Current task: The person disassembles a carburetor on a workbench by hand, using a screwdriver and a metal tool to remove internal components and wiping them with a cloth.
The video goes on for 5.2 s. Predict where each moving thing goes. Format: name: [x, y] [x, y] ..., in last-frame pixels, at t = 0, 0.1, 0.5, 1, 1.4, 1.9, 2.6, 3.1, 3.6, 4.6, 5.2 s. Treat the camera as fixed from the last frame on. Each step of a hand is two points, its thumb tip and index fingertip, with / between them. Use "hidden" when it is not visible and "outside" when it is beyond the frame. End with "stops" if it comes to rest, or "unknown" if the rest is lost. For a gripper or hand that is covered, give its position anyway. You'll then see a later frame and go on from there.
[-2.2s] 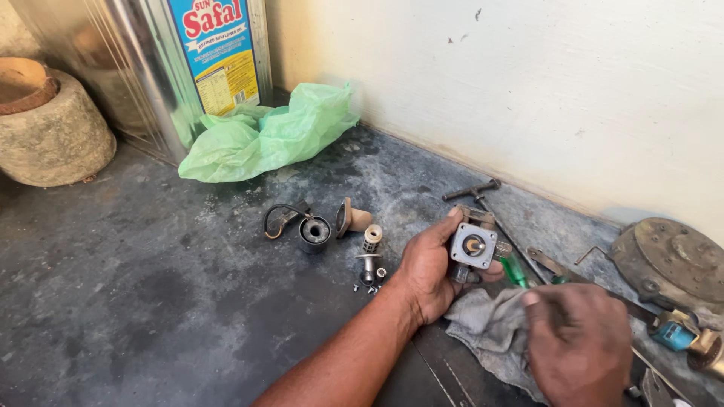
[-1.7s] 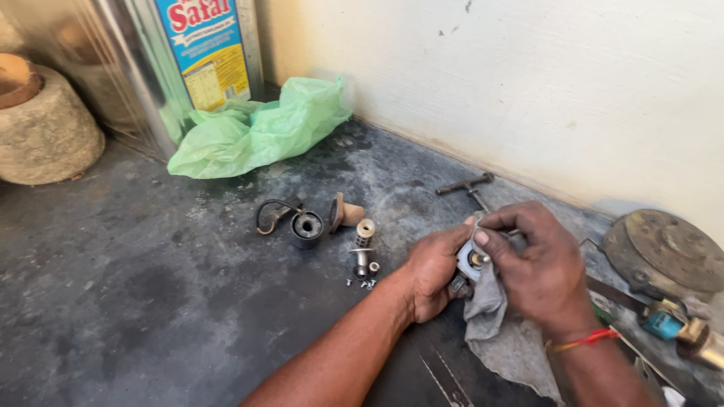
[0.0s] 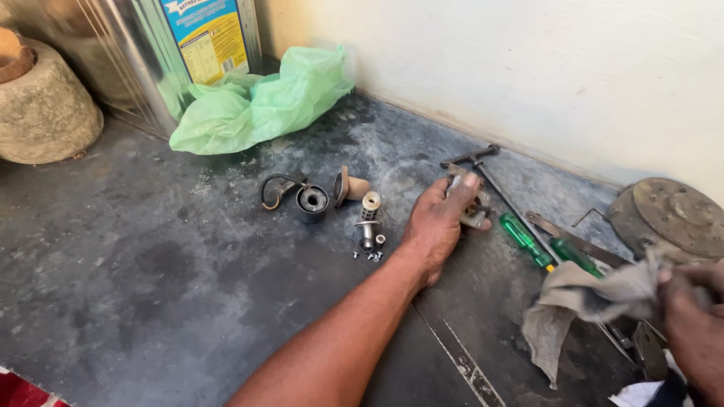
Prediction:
metal carburetor body with square flange: [472, 206] [473, 209] [482, 231] [498, 253] [494, 262] [494, 266] [494, 266] [491, 259] [504, 265] [501, 260] [502, 257]
grey cloth rag: [583, 305] [574, 311] [655, 313] stops
white cylindrical mesh filter: [370, 205] [370, 205] [370, 205] [370, 205] [370, 205] [429, 225] [548, 266] [537, 265] [565, 258] [515, 260] [517, 258]
left hand: [471, 178]/[480, 189] [467, 179]/[480, 191] [488, 197]/[482, 219] [495, 221]/[485, 218] [505, 228]/[477, 222] [384, 198]/[375, 181] [544, 242]/[521, 237] [485, 295]/[507, 234] [504, 303]/[507, 241] [501, 295]/[503, 237] [508, 293]/[505, 234]
right hand: [672, 291]/[675, 286] [644, 287]/[649, 274] [501, 290]/[504, 273] [504, 284]/[511, 262] [504, 283]/[513, 258] [509, 277]/[519, 253] [550, 275]/[567, 250] [542, 277]/[562, 254] [578, 270]/[597, 248] [527, 269]/[535, 264] [528, 271]/[534, 242]

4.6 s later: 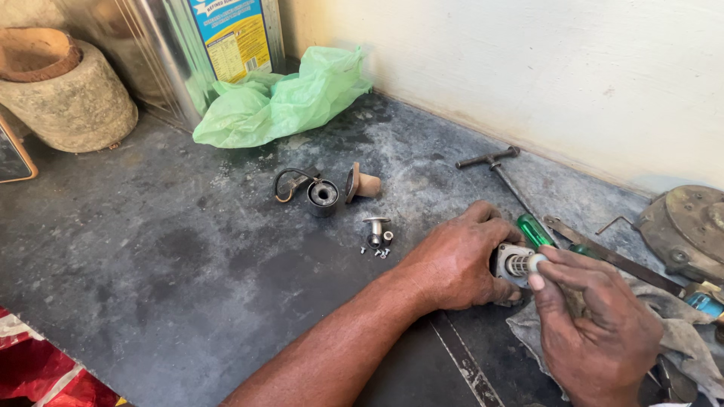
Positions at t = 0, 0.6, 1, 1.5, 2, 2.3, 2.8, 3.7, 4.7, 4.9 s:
metal carburetor body with square flange: [512, 266] [514, 262] [512, 263] [504, 261] [508, 262] [504, 261] [502, 254] [499, 247] [501, 248] [496, 252]
grey cloth rag: [673, 345] [673, 345] [673, 345] [673, 345] [673, 345] [673, 345] [673, 345] [612, 321] [624, 309] [578, 296]
white cylindrical mesh filter: [525, 265] [526, 263] [520, 263] [506, 261] [510, 263] [506, 262] [502, 255] [515, 245] stops
left hand: [511, 302]/[516, 243] [518, 300]/[518, 239] [514, 300]/[513, 236] [510, 298]/[509, 237] [514, 295]/[512, 237] [509, 293]/[508, 235] [507, 290]/[505, 231] [502, 289]/[495, 204] [495, 283]/[497, 203] [478, 273]/[494, 208]
right hand: [538, 275]/[546, 270] [538, 277]/[545, 247] [553, 287]/[545, 252] [533, 284]/[548, 256] [527, 266]/[561, 254] [541, 283]/[557, 266] [513, 261]/[540, 247] [500, 226]/[507, 225] [533, 279]/[543, 288] [527, 287]/[543, 287]

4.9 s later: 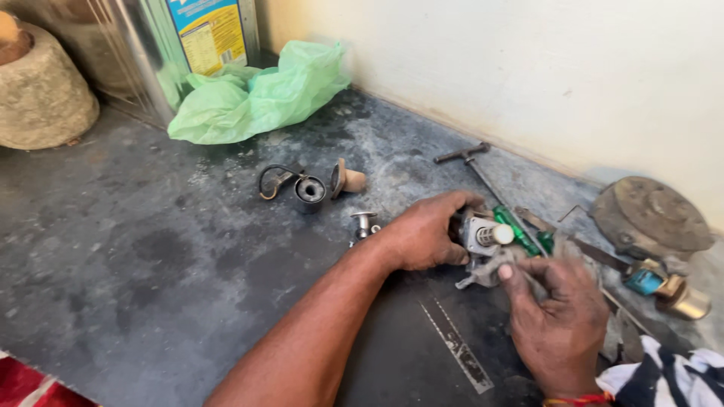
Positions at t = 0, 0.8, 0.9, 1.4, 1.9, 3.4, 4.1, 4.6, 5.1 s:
grey cloth rag: [554, 271] [550, 269] [547, 271] [597, 288] stops
white cylindrical mesh filter: [496, 235] [496, 235] [496, 235] [496, 235] [496, 235] [486, 209] [480, 211] [483, 213] [489, 212]
left hand: [462, 257]/[475, 197] [469, 256]/[487, 206] [466, 255]/[488, 207] [451, 251]/[485, 200] [455, 233]/[466, 186] [482, 227]/[485, 203] [480, 230]/[481, 209] [483, 230]/[482, 212] [468, 218]/[462, 184]
right hand: [508, 267]/[522, 267] [557, 284]/[550, 272] [561, 278]/[557, 268] [496, 254]/[495, 234] [482, 259]/[497, 241] [498, 247]/[498, 225] [475, 250]/[505, 205] [461, 259]/[492, 207] [454, 256]/[498, 203]

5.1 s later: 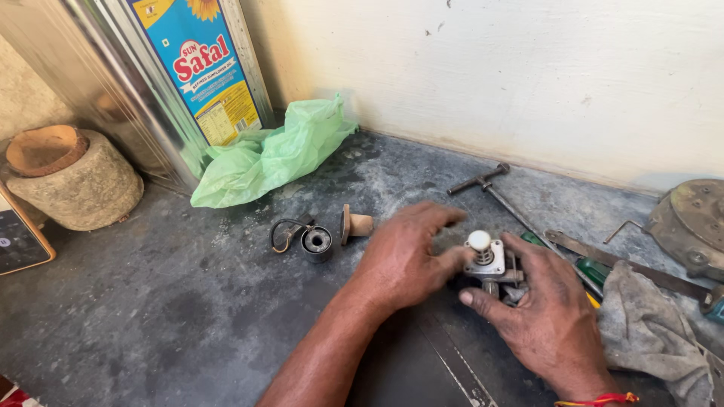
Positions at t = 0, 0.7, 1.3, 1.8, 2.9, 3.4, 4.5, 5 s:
metal carburetor body with square flange: [489, 265] [496, 264] [493, 265] [493, 267] [516, 276] [512, 275] [505, 263] [501, 265]
white cylindrical mesh filter: [481, 245] [481, 245] [481, 245] [481, 245] [507, 262] [502, 260] [454, 236] [449, 243]
brown flanged metal cap: [356, 225] [379, 215] [399, 206] hidden [369, 225] stops
left hand: [471, 256]/[463, 219] [367, 228]/[369, 216] [379, 186]/[401, 190] [382, 211]/[376, 195] [507, 291]/[515, 248] [515, 285]/[504, 251] [461, 225]/[457, 217] [460, 238]/[444, 209]
right hand: [465, 298]/[509, 235] [480, 288]/[522, 231] [484, 294]/[527, 235] [482, 293]/[525, 232] [493, 293]/[537, 220] [495, 293]/[515, 237] [496, 288]/[522, 240] [493, 292]/[521, 241]

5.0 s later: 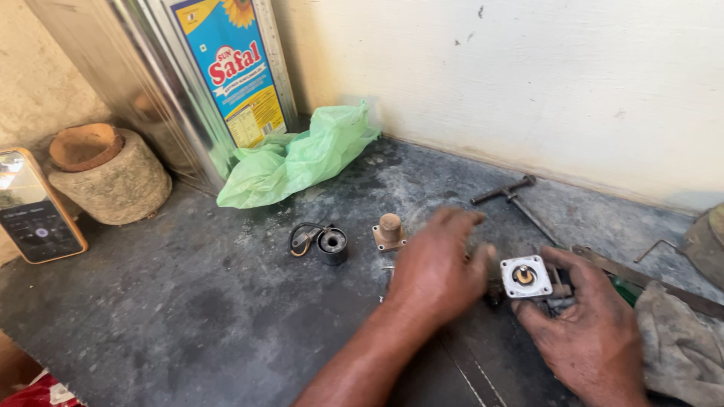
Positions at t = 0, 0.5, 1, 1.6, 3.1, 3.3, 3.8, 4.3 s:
metal carburetor body with square flange: [527, 278] [524, 277] [530, 274] [541, 274] [507, 288] [505, 287] [525, 278] [535, 290]
white cylindrical mesh filter: [474, 253] [470, 259] [470, 259] [470, 259] [470, 259] [470, 259] [470, 251] [433, 147]
brown flanged metal cap: [389, 232] [412, 212] [404, 213] [397, 214] hidden [383, 216] stops
left hand: [487, 249]/[471, 219] [410, 197]/[403, 193] [392, 194]/[388, 198] [387, 203]/[384, 195] [434, 215]/[428, 192] [463, 265]/[486, 227] [466, 278]/[498, 218] [539, 277]/[532, 256]
right hand: [519, 305]/[549, 254] [516, 302]/[551, 247] [520, 293]/[565, 241] [527, 299]/[579, 237] [510, 314]/[541, 234] [507, 315]/[535, 235] [533, 297]/[550, 257] [568, 262]/[552, 245]

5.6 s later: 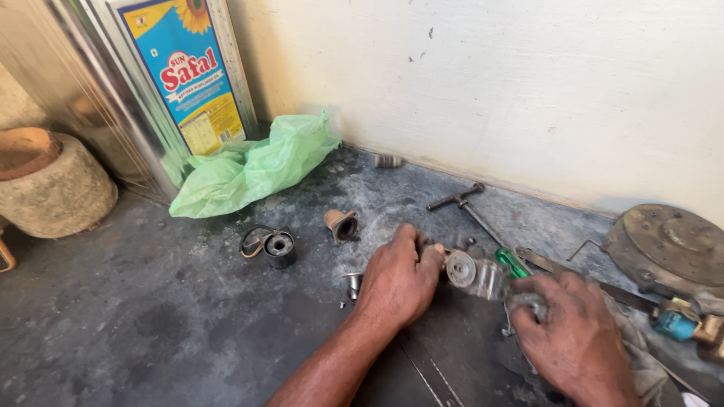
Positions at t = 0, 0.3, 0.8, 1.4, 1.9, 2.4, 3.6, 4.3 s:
metal carburetor body with square flange: [468, 271] [469, 272] [468, 269] [480, 299] [494, 296] [490, 291] stops
grey cloth rag: [628, 339] [548, 304] [548, 336] [549, 330] [557, 360] [552, 358] [538, 355] [542, 355]
steel flanged sleeve: [353, 284] [353, 284] [353, 284] [353, 284] [353, 284] [353, 284] [388, 289] [397, 297]
left hand: [439, 248]/[420, 248] [445, 257]/[431, 248] [445, 257]/[436, 252] [459, 270]/[458, 259] [479, 286]/[485, 244] [377, 223]/[372, 212] [411, 298]/[403, 290] [354, 295]/[362, 280]
right hand: [520, 311]/[526, 292] [557, 276]/[569, 263] [469, 329]/[459, 295] [555, 295]/[548, 275] [543, 282]/[537, 262] [540, 276]/[534, 268] [532, 284]/[534, 275] [536, 284]/[536, 273]

